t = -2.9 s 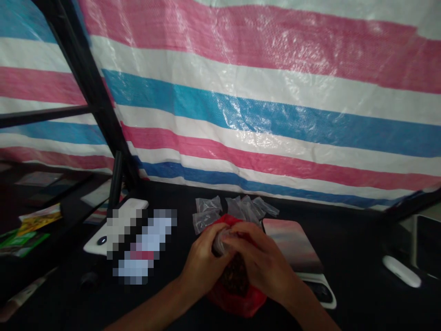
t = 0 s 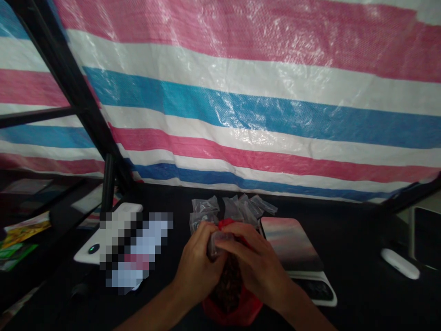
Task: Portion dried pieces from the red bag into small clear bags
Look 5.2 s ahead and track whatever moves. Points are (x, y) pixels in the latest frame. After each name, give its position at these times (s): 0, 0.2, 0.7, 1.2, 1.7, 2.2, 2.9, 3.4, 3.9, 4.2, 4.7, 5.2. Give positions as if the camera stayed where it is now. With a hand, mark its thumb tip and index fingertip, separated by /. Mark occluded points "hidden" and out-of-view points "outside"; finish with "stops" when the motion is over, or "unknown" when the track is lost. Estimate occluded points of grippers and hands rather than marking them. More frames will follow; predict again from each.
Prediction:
small clear zip bag: (212, 246) (211, 247) (209, 237) (206, 233) (208, 237) (212, 240) (222, 246) (226, 254) (221, 253) (219, 244) (223, 254) (229, 241)
small clear scoop cup: (222, 241) (220, 243) (236, 245) (234, 243) (230, 234) (235, 234) hidden hidden hidden hidden hidden hidden
left hand: (221, 246)/(225, 240) (221, 247)/(225, 241) (215, 236)/(216, 233) (221, 231)/(218, 232) (217, 233)/(216, 236) (224, 235)/(220, 236) (229, 247)/(228, 233) (214, 262)/(232, 247) (213, 257)/(232, 244) (217, 251)/(224, 236) (224, 257)/(225, 243) (231, 242)/(236, 233)
right hand: (233, 251)/(215, 243) (232, 251)/(219, 235) (239, 244)/(229, 243) (239, 249)/(228, 238) (234, 242)/(226, 229) (235, 241)/(228, 230) (238, 243)/(229, 244) (253, 226)/(246, 229) (242, 233)/(237, 237) (239, 240)/(229, 235) (236, 241)/(238, 243) (247, 231)/(247, 228)

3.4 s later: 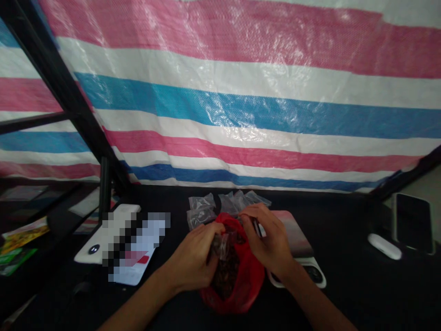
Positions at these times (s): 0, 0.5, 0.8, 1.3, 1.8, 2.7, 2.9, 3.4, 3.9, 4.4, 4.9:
small clear zip bag: (221, 246) (217, 246) (214, 236) (216, 244) (222, 233) (279, 230) (283, 234) (283, 234) (285, 233) (271, 224) (214, 233)
left hand: (211, 254)/(227, 240) (209, 250)/(227, 236) (212, 244)/(218, 229) (218, 247)/(219, 235) (224, 234)/(230, 225) (222, 244)/(230, 247) (218, 241)/(226, 247) (216, 241)/(224, 249) (214, 241)/(222, 251) (219, 243)/(226, 246) (209, 227)/(221, 223)
right hand: (245, 218)/(239, 221) (235, 225)/(231, 229) (233, 231)/(223, 227) (229, 233)/(231, 234) (239, 222)/(239, 219) (275, 211)/(269, 205) (291, 203)/(282, 198) (279, 216)/(273, 207) (279, 226)/(278, 214) (268, 217)/(269, 203) (223, 234)/(223, 212)

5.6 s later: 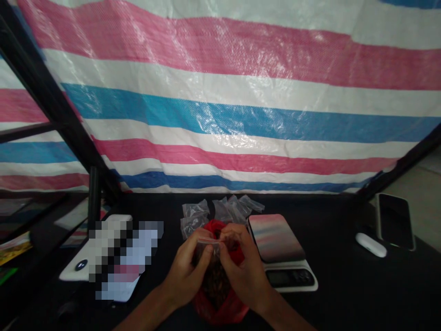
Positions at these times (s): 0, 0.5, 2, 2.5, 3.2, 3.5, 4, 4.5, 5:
small clear zip bag: (212, 251) (213, 254) (215, 256) (217, 255) (212, 260) (214, 257) (214, 260) (222, 221) (168, 207)
left hand: (210, 244)/(216, 244) (209, 245)/(214, 248) (210, 244)/(214, 252) (208, 242)/(212, 247) (209, 249)/(211, 257) (207, 249)/(213, 250) (206, 246)/(210, 255) (203, 235)/(215, 243) (208, 249)/(216, 259)
right hand: (221, 242)/(219, 234) (222, 245)/(221, 246) (217, 246)/(217, 249) (224, 244)/(226, 246) (216, 252)/(212, 251) (221, 246)/(219, 243) (228, 241)/(228, 245) (234, 216)/(234, 218) (175, 196)/(168, 194)

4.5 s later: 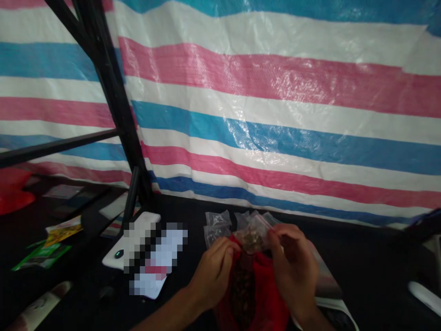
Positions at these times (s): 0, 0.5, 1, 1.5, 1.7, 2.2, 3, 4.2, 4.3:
small clear zip bag: (254, 234) (194, 211) (198, 210) stops
small clear zip bag: (218, 219) (220, 213) (222, 207) (228, 244) (215, 244) (215, 248) hidden (224, 251) (226, 252)
small clear scoop cup: hidden hidden (244, 258) hidden hidden hidden hidden (250, 247) (247, 250)
red plastic bag of dried pieces: (250, 287) (250, 287) (250, 287) (250, 287) (250, 287) (250, 287) (255, 283) (259, 282) (259, 282)
left hand: (231, 245)/(241, 256) (236, 260)/(242, 273) (223, 240)/(230, 249) (222, 234)/(224, 230) (220, 233)/(215, 228) (227, 245)/(222, 232) (232, 255)/(229, 233) (230, 248)/(229, 235) (232, 250)/(233, 239)
right hand: (266, 231)/(266, 233) (202, 202)/(195, 198) (222, 202)/(215, 199) (241, 237)/(238, 239) (249, 258)/(254, 258) (253, 264)/(233, 248) (268, 269)/(243, 238) (253, 254)/(251, 238) (250, 256)/(248, 241)

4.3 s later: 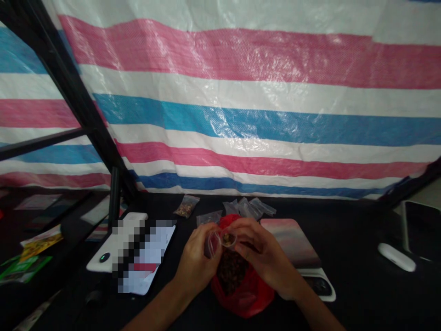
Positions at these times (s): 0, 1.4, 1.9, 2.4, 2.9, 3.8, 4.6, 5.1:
small clear zip bag: (213, 243) (214, 247) (210, 238) (209, 239) (204, 237) (213, 245) (215, 250) (207, 236)
small clear scoop cup: (229, 239) (223, 246) (239, 246) (241, 251) (233, 246) (228, 239) (221, 247) (239, 235)
left hand: (219, 240)/(219, 229) (216, 250)/(223, 234) (217, 234)/(214, 237) (218, 249)/(215, 238) (218, 240)/(212, 233) (219, 240)/(221, 239) (221, 246)/(223, 245) (212, 233)/(209, 237)
right hand: (233, 244)/(231, 230) (221, 261)/(216, 241) (243, 251)/(233, 244) (252, 257)/(237, 248) (239, 252)/(227, 242) (231, 249)/(224, 235) (229, 253)/(212, 246) (243, 232)/(234, 230)

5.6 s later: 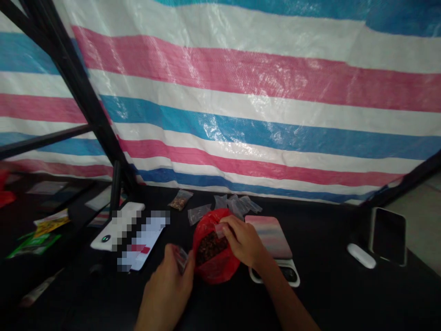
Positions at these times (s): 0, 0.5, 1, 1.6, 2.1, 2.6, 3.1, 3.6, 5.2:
small clear zip bag: (181, 258) (188, 272) (181, 271) (179, 266) (175, 268) (190, 264) (192, 257) (191, 260) hidden
small clear scoop cup: (220, 230) (224, 235) (225, 238) (216, 241) (210, 249) (204, 248) (197, 250) (196, 253) (222, 259)
left hand: (193, 249)/(186, 254) (202, 261)/(194, 265) (199, 258)/(188, 266) (196, 257)/(185, 260) (191, 256)/(184, 259) (199, 255)/(195, 256) (201, 254)/(199, 245) (202, 253)/(199, 247) unknown
right hand: (224, 226)/(219, 226) (228, 223)/(220, 234) (233, 240)/(221, 236) (220, 244)/(209, 237) (211, 253)/(200, 242) (209, 253)/(201, 240) (205, 253)/(192, 242) (202, 253)/(192, 245) (223, 268)/(223, 258)

